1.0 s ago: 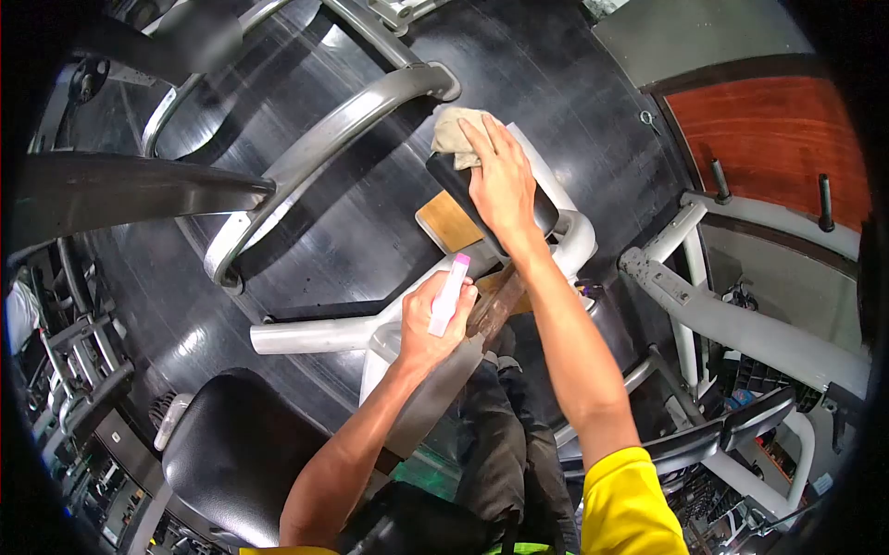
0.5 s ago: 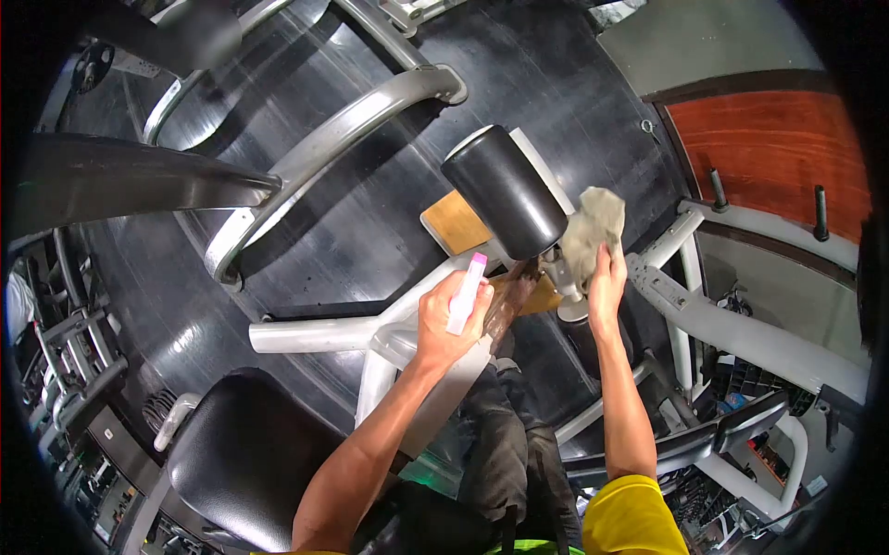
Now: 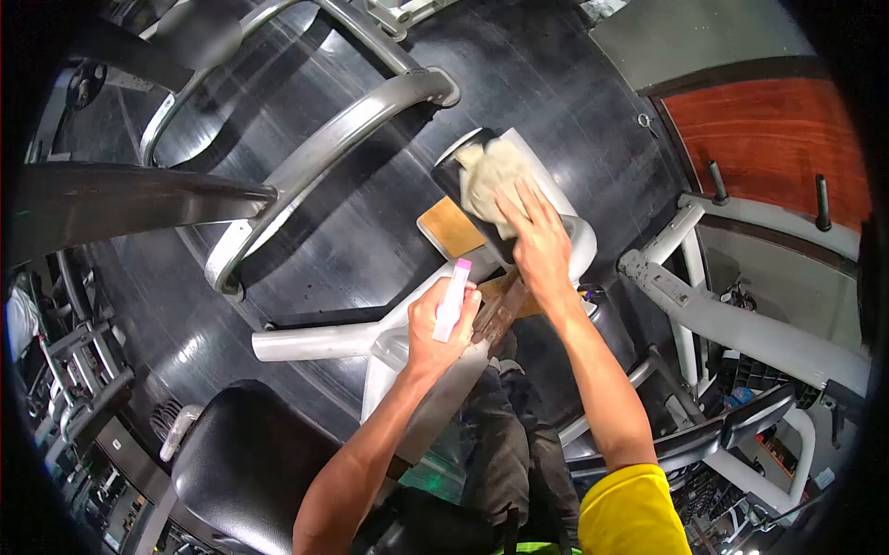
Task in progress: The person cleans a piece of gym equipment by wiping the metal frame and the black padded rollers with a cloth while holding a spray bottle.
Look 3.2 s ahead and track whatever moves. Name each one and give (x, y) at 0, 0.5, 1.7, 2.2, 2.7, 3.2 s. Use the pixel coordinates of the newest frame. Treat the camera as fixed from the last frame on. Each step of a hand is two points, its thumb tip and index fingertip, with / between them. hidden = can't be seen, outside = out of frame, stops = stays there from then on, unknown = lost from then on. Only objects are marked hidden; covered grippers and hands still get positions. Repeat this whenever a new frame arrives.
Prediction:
beige cleaning cloth: (495, 180) (567, 180) (543, 188) (503, 100) (578, 203) (486, 124)
right hand: (530, 232)/(502, 191) (589, 200)/(587, 175) (544, 236)/(549, 199) (516, 161)/(504, 127) (599, 230)/(594, 207) (508, 141)/(493, 132)

